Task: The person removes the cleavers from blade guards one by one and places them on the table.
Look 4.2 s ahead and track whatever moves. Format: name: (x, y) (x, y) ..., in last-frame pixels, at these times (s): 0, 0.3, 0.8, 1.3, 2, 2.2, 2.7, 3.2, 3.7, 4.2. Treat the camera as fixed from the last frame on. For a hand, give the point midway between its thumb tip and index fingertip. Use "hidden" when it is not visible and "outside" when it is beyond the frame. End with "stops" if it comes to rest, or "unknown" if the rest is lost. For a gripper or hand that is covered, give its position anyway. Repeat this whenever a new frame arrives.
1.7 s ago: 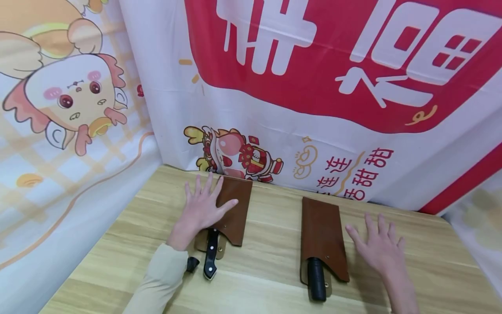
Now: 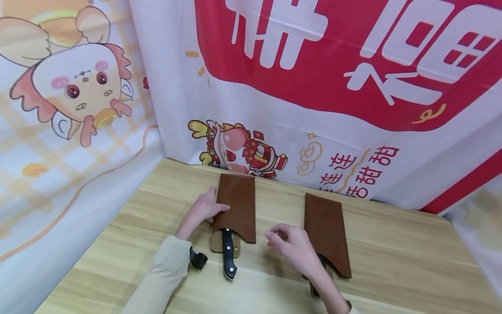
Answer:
silver cleaver with riveted black handle: (227, 237) (239, 240) (250, 237) (258, 226) (272, 209) (279, 205) (287, 201) (296, 203) (296, 200) (299, 198)
brown leather blade guard: (236, 208) (240, 208) (245, 207) (247, 197) (249, 177) (248, 177) (251, 180) (256, 182) (251, 178) (246, 176)
left hand: (218, 198) (225, 201) (229, 200) (231, 193) (235, 185) (238, 185) (243, 188) (252, 194) (248, 190) (241, 186)
right hand: (262, 233) (258, 240) (254, 247) (261, 240) (282, 220) (291, 212) (310, 203) (322, 203) (325, 202) (332, 201)

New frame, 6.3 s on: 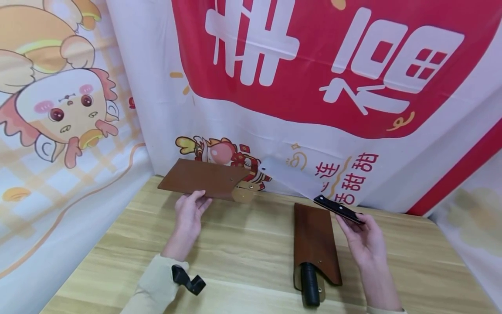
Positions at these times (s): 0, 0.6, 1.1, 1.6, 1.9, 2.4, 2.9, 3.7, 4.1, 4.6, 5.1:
silver cleaver with riveted black handle: (304, 187) (287, 183) (287, 200) (292, 202) (291, 205) (285, 210) (284, 214) (270, 224) (265, 229) (263, 229) (259, 230)
brown leather blade guard: (204, 179) (210, 181) (206, 181) (206, 186) (213, 192) (217, 199) (220, 206) (223, 214) (223, 215) stops
left hand: (199, 190) (194, 188) (186, 183) (185, 182) (192, 184) (199, 190) (204, 196) (210, 201) (210, 202) (206, 204) (204, 207)
right hand: (350, 209) (317, 220) (298, 237) (293, 237) (290, 238) (282, 240) (278, 243) (264, 254) (258, 259) (253, 258) (251, 257)

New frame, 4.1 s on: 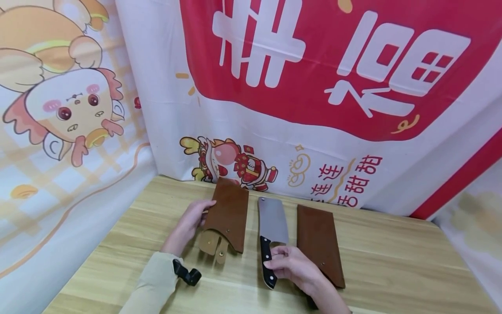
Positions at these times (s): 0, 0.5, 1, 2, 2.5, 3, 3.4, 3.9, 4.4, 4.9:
silver cleaver with riveted black handle: (271, 229) (270, 230) (265, 231) (281, 225) stops
left hand: (214, 203) (210, 204) (207, 208) (217, 202) (254, 203) (275, 208) (283, 214) (285, 219) (288, 224) (289, 226)
right hand: (262, 260) (257, 259) (255, 258) (280, 237) (310, 223) (316, 224) (322, 225) (318, 236) (314, 254) (313, 265)

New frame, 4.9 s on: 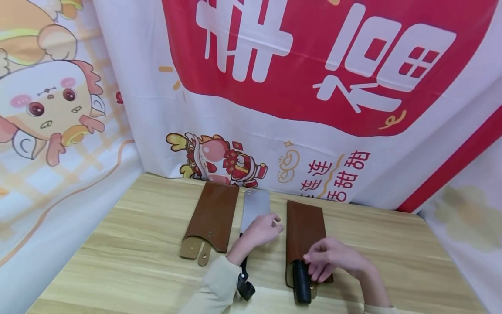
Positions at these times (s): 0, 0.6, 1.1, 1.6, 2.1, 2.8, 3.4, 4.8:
black cleaver: (300, 266) (300, 266) (300, 267) (300, 265) (300, 248) (305, 233) (312, 222) (327, 217)
brown leather blade guard: (306, 235) (306, 235) (308, 238) (312, 237) (305, 224) (306, 201) (285, 195) (290, 201)
left hand: (279, 223) (283, 228) (288, 232) (289, 236) (286, 219) (281, 198) (265, 190) (274, 201)
right hand: (301, 261) (303, 274) (299, 276) (295, 276) (297, 258) (301, 242) (310, 222) (338, 216)

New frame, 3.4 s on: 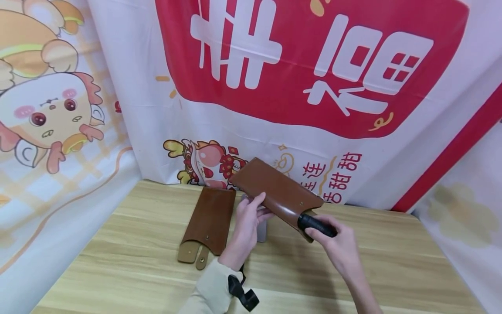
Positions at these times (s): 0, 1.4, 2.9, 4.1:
black cleaver: (307, 222) (322, 217) (321, 210) (319, 199)
brown leather blade guard: (275, 193) (279, 199) (282, 190) (261, 183)
left hand: (261, 193) (270, 203) (258, 192) (217, 183)
right hand: (305, 222) (333, 216) (335, 209) (352, 205)

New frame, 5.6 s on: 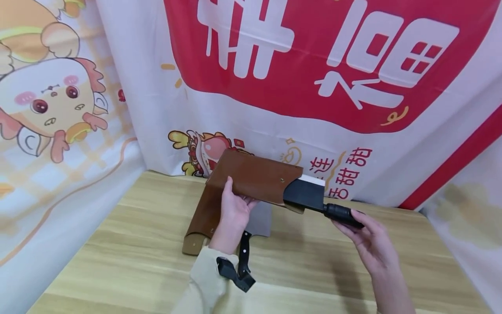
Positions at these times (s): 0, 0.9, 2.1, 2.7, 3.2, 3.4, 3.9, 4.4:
black cleaver: (313, 200) (316, 201) (299, 213) (308, 217) (320, 206) (324, 201) (339, 195) (345, 196)
brown leather blade guard: (257, 177) (247, 177) (241, 176) (243, 176) (227, 172) (229, 172) (247, 176) (268, 183)
left hand: (231, 177) (236, 177) (228, 174) (228, 175) (216, 171) (217, 172) (228, 171) (251, 178)
right hand: (346, 208) (350, 210) (319, 231) (329, 233) (343, 232) (342, 229) (344, 222) (347, 224)

